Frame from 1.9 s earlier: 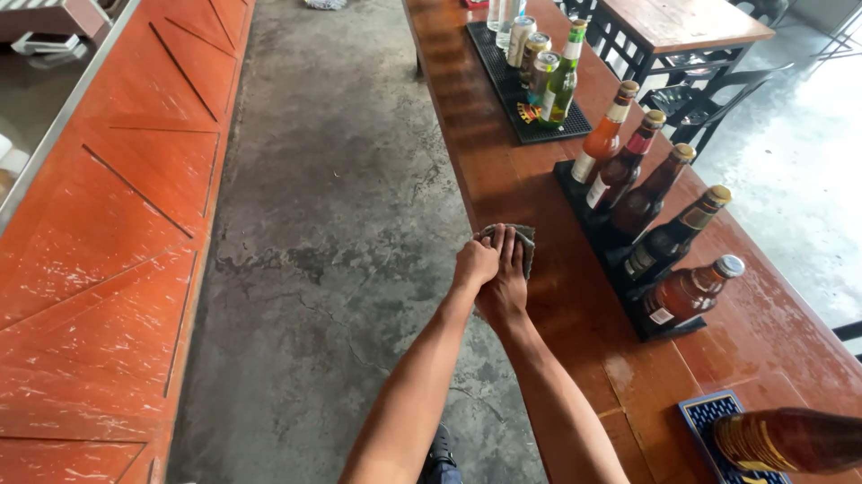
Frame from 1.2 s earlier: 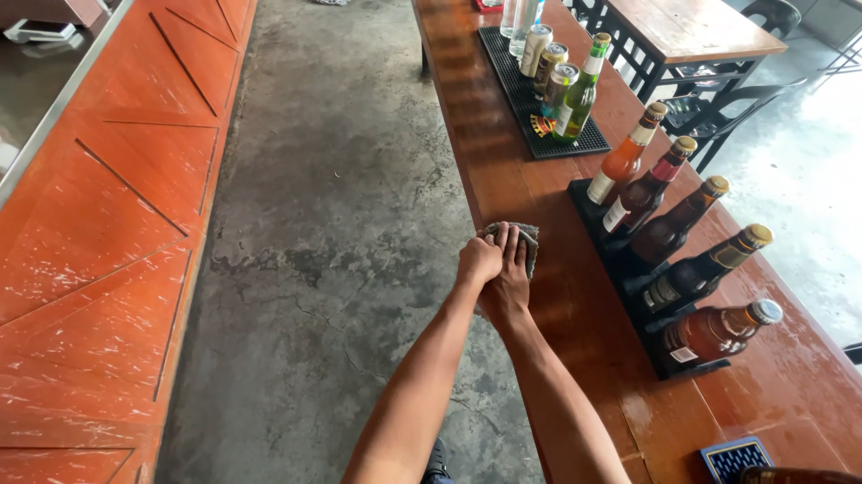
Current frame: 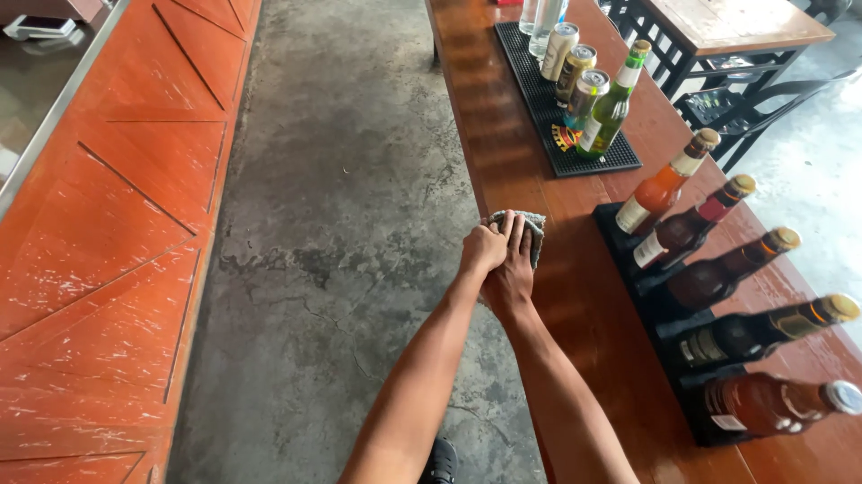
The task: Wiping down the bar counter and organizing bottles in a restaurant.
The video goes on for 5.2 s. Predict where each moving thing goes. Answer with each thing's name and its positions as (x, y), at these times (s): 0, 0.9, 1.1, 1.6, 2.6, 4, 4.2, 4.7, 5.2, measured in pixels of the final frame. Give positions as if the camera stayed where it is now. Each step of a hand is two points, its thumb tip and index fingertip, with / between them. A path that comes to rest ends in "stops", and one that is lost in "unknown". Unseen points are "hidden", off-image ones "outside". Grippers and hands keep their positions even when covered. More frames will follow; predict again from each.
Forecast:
striped grey-green cleaning cloth: (521, 235) (522, 229) (522, 229) (517, 228) (518, 218) (509, 208) (510, 205) (506, 195) (505, 189)
left hand: (505, 217)/(492, 231) (507, 223)/(507, 209) (508, 221)/(509, 205) (497, 213)/(489, 227) (495, 203)/(487, 212) (489, 213)/(499, 187) (492, 207)/(500, 184) (494, 184)/(486, 186) (492, 186)/(487, 186)
right hand: (479, 256)/(490, 220) (479, 249)/(486, 214) (479, 250)/(487, 212) (480, 249)/(484, 209) (474, 234)/(488, 200) (470, 222)/(477, 188) (470, 222)/(478, 186) (462, 218)/(473, 178) (458, 204)/(471, 167)

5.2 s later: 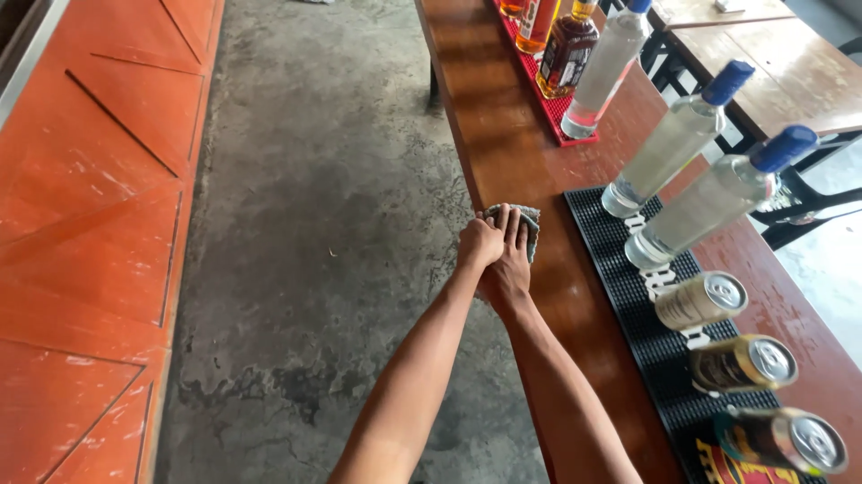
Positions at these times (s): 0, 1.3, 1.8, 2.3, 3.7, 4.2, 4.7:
striped grey-green cleaning cloth: (517, 229) (520, 221) (521, 217) (519, 213) (512, 204) stops
left hand: (500, 221)/(491, 218) (500, 207)/(494, 197) (498, 201)/(488, 210) (497, 194)/(485, 205) (494, 185)/(477, 198) (488, 202)/(490, 182) (488, 199)/(490, 181)
right hand: (471, 253)/(484, 212) (475, 247)/(488, 203) (478, 246)/(491, 201) (470, 240)/(483, 197) (467, 229)/(480, 189) (464, 223)/(476, 190) (465, 219)/(476, 186)

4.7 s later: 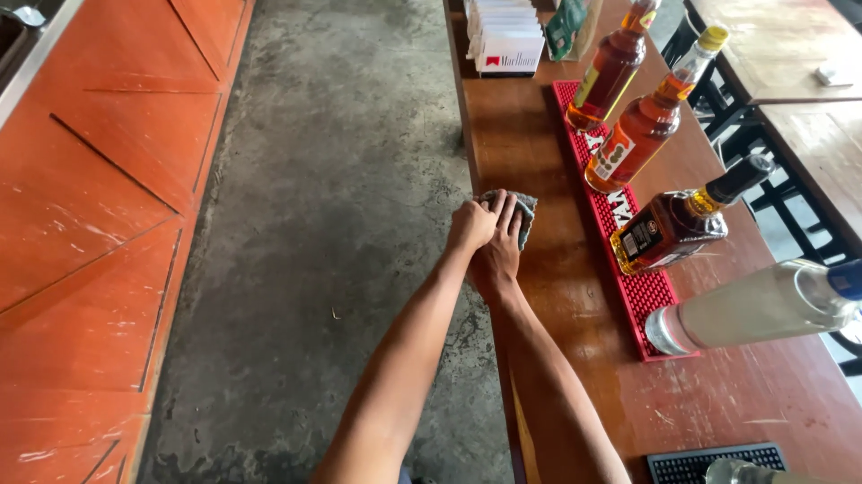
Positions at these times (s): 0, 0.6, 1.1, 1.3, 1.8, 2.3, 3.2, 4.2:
striped grey-green cleaning cloth: (515, 214) (511, 209) (508, 205) (509, 205) (510, 205) (513, 204) (518, 196) (526, 205)
left hand: (496, 209)/(499, 191) (496, 201)/(491, 188) (497, 184)/(481, 198) (497, 183)/(479, 200) (500, 184)/(480, 202) (499, 197)/(499, 183) (508, 173)/(490, 193) (516, 198)/(512, 191)
right hand: (466, 229)/(480, 196) (462, 230)/(478, 191) (461, 227)/(477, 189) (462, 227)/(475, 187) (463, 224)/(478, 187) (465, 220)/(477, 183) (470, 212)/(486, 179) (476, 212)/(491, 180)

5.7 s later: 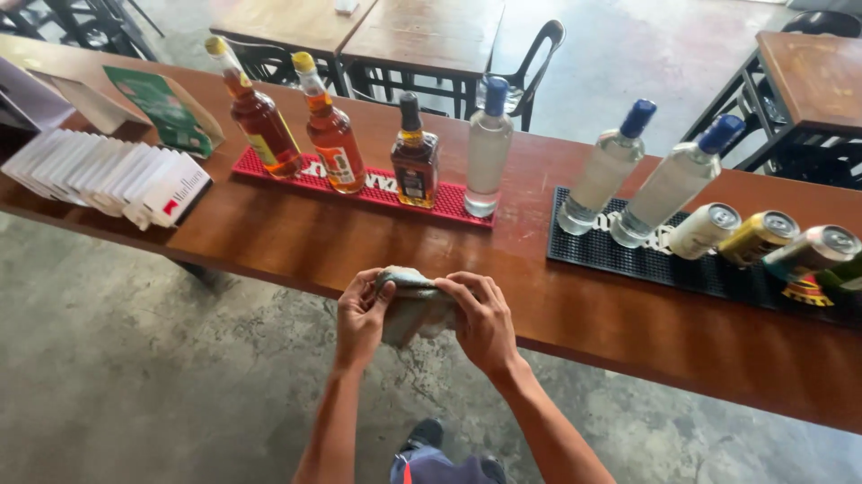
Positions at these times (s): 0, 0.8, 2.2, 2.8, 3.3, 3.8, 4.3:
striped grey-green cleaning cloth: (412, 302) (451, 278) (762, 431) outside outside outside outside
left hand: (391, 284)/(394, 275) (461, 334)/(456, 288) outside/(767, 454) outside outside outside outside
right hand: (455, 308)/(438, 284) (453, 332)/(461, 288) outside/(760, 477) outside outside outside outside

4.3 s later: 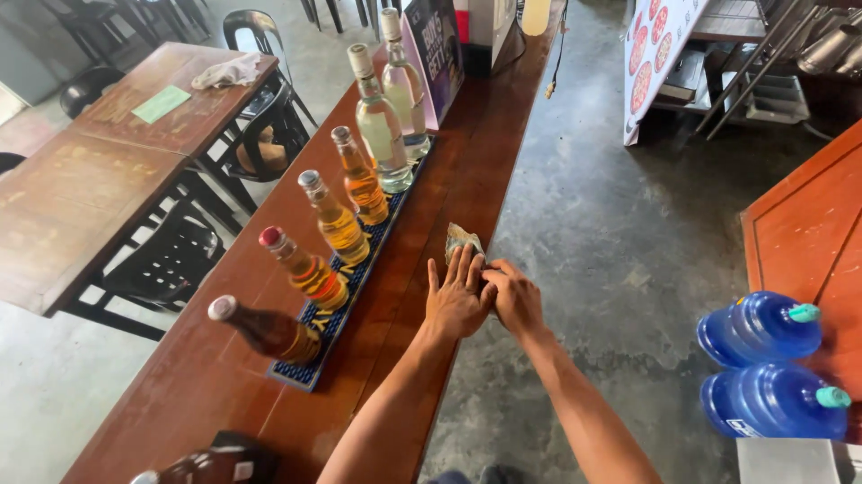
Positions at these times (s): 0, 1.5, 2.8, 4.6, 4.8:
striped grey-green cleaning cloth: (463, 247) (526, 31) (579, 6) outside outside
left hand: (495, 286)/(479, 255) (545, 55)/(534, 39) outside/(570, 0) unknown
right hand: (493, 286)/(485, 274) (545, 47)/(541, 41) (577, 6)/(570, 3) outside outside

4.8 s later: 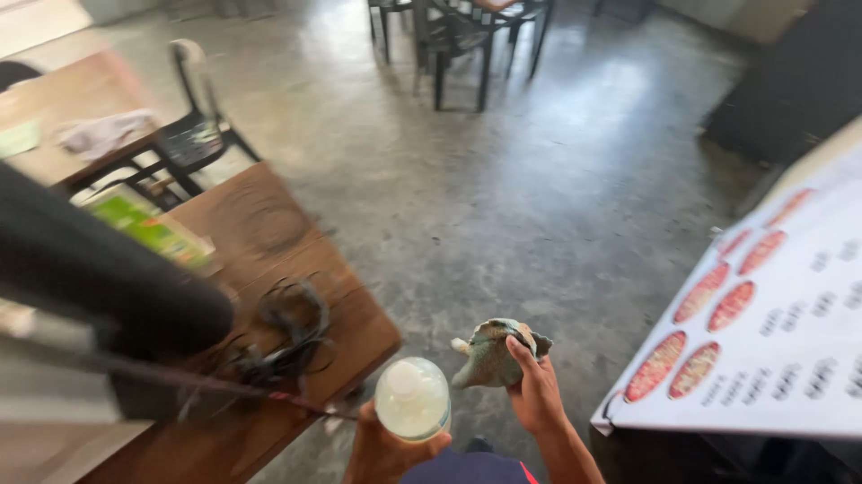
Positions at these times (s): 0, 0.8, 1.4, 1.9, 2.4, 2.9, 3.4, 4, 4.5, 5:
striped grey-green cleaning cloth: (498, 354) (468, 279) (393, 170) (362, 132) (379, 93) (366, 87) (336, 110) (283, 198) (252, 337) (270, 440)
plastic bottle with teal label: hidden (438, 301) (384, 165) (386, 73) (402, 23) (400, 20) (385, 27) (301, 95) (259, 209) (216, 299)
right hand: (515, 339)/(507, 326) (468, 275)/(479, 266) (368, 220)/(407, 180) (374, 111)/(400, 85) (391, 70)/(416, 44) (392, 71)/(420, 50) (381, 78)/(404, 56) (319, 135)/(315, 106) (271, 227)/(244, 216) (209, 320)/(206, 337)

